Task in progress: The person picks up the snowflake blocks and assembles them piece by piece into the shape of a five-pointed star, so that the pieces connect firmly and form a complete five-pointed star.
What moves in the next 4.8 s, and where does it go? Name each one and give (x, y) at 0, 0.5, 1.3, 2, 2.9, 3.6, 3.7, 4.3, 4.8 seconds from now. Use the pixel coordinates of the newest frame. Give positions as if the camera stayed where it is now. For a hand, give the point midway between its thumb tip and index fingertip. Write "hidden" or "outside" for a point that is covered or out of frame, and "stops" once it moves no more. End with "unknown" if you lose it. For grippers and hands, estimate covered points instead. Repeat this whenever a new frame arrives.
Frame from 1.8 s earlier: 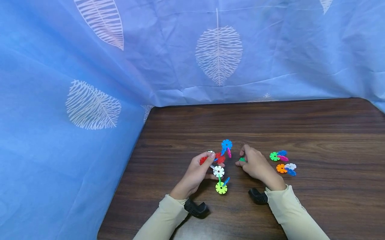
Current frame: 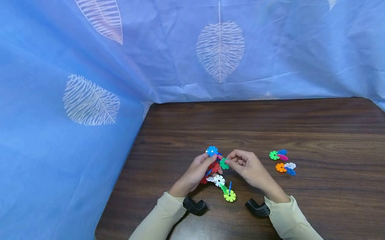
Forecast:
green snowflake block: (224, 163) (225, 162) (225, 160) (224, 160) (219, 158) stops
orange, white and blue block cluster: (286, 168) (286, 168) (286, 168) (286, 168) (287, 168) (260, 145) (255, 145) (232, 146) (228, 148)
right hand: (230, 163) (231, 162) (229, 160) (231, 160) (297, 163) (270, 151) (265, 151) (242, 154) (236, 156)

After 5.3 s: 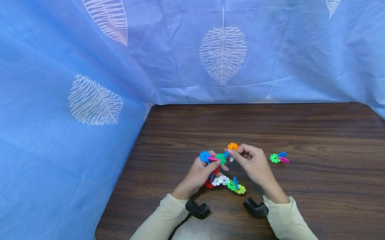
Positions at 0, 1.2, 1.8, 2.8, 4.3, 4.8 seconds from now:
multicolored snowflake block star assembly: (218, 173) (217, 171) (210, 158) (223, 162) (216, 157) (217, 158)
green snowflake block: (221, 159) (217, 155) (204, 146) (214, 156) (207, 151) (209, 152)
orange, white and blue block cluster: (231, 151) (227, 148) (210, 137) (217, 144) (205, 139) (206, 139)
left hand: (226, 161) (222, 157) (210, 147) (224, 155) (215, 148) (215, 149)
right hand: (237, 155) (237, 153) (232, 159) (242, 153) (240, 148) unknown

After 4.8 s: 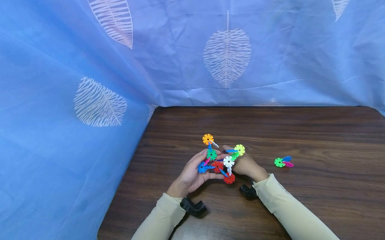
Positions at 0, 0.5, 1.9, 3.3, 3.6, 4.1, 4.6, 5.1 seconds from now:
green snowflake block: (212, 155) (209, 160) (210, 162) stops
orange, white and blue block cluster: (209, 142) (206, 146) (204, 150) (205, 150) (204, 151) (206, 152) stops
left hand: (219, 152) (216, 152) (218, 150) (218, 151) (219, 150) (220, 152) (223, 155) (227, 157)

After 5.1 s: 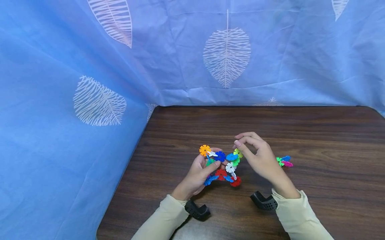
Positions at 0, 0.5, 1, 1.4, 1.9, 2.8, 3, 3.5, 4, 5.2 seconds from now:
multicolored snowflake block star assembly: (221, 167) (221, 167) (222, 168) (221, 166) (219, 165) (218, 163) (218, 163) (217, 162) (215, 160) (213, 158)
green snowflake block: (211, 163) (210, 162) (211, 164) (209, 162) (207, 160) (206, 159) (206, 159) (205, 159) (204, 159) (202, 157)
orange, white and blue block cluster: (207, 153) (207, 153) (208, 154) (207, 152) (204, 151) (202, 150) (202, 151) (202, 151) (200, 150) (197, 149)
dark blue snowflake block: (220, 157) (220, 157) (221, 158) (220, 155) (218, 153) (216, 152) (216, 152) (215, 153) (213, 151) (210, 149)
green, pink and blue block cluster: (285, 161) (285, 161) (279, 158) (262, 138) (226, 141) (226, 144) (225, 144) (226, 145) (223, 144) (219, 141)
left hand: (226, 156) (226, 159) (227, 161) (226, 159) (225, 155) (222, 156) (222, 157) (222, 158) (220, 155) (215, 153)
right hand: (241, 145) (286, 147) (289, 157) (271, 142) (237, 146) (235, 151) (236, 148) (230, 148) (230, 147) (227, 149)

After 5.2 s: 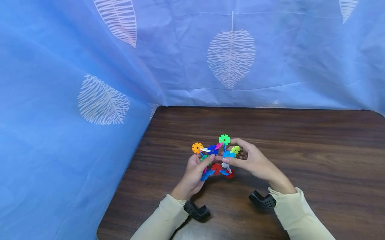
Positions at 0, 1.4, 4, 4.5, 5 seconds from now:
multicolored snowflake block star assembly: (216, 159) (226, 165) (221, 165) stops
green snowflake block: (205, 158) (221, 173) (215, 174) stops
orange, white and blue block cluster: (200, 150) (209, 169) (202, 171) stops
dark blue snowflake block: (213, 150) (219, 158) (208, 161) stops
green, pink and blue block cluster: (223, 143) (220, 145) (205, 147) stops
white snowflake block: hidden hidden hidden (250, 149) (224, 162)
right hand: (230, 151) (235, 150) (235, 157) (255, 151) (230, 164)

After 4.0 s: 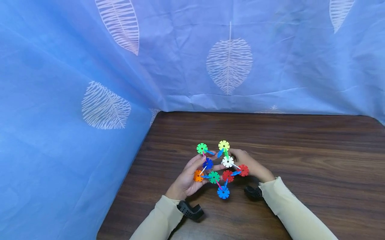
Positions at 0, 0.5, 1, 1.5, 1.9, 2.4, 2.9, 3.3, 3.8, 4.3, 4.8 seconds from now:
multicolored snowflake block star assembly: (220, 168) (220, 167) (217, 167) (218, 168) (218, 170) (219, 171) (220, 172) (220, 171) (221, 172) (221, 172) (225, 174)
green snowflake block: (214, 177) (214, 175) (215, 175) (217, 176) (216, 178) (218, 179) (219, 180) (218, 180) (219, 183) (221, 182) (224, 184)
orange, white and blue block cluster: (201, 175) (202, 174) (203, 175) (204, 176) (204, 179) (207, 182) (207, 182) (208, 182) (210, 185) stops
dark blue snowflake block: (208, 164) (209, 162) (210, 162) (211, 164) (211, 167) (211, 168) (212, 169) (213, 170) (215, 173) stops
green, pink and blue block cluster: (204, 151) (205, 149) (205, 150) (206, 152) (206, 156) (206, 158) (206, 157) (206, 159) (207, 162) stops
white snowflake block: hidden (249, 153) (223, 165) (223, 165) (221, 164) (224, 165) (222, 164) (221, 163) (222, 163) (221, 163) (222, 166)
left hand: (215, 155) (215, 151) (216, 152) (217, 155) (218, 157) (218, 155) (218, 155) (219, 157) (221, 160) stops
right hand: (234, 161) (253, 154) (229, 167) (229, 166) (227, 167) (228, 167) (227, 168) (226, 166) (228, 168) (228, 167) (244, 152)

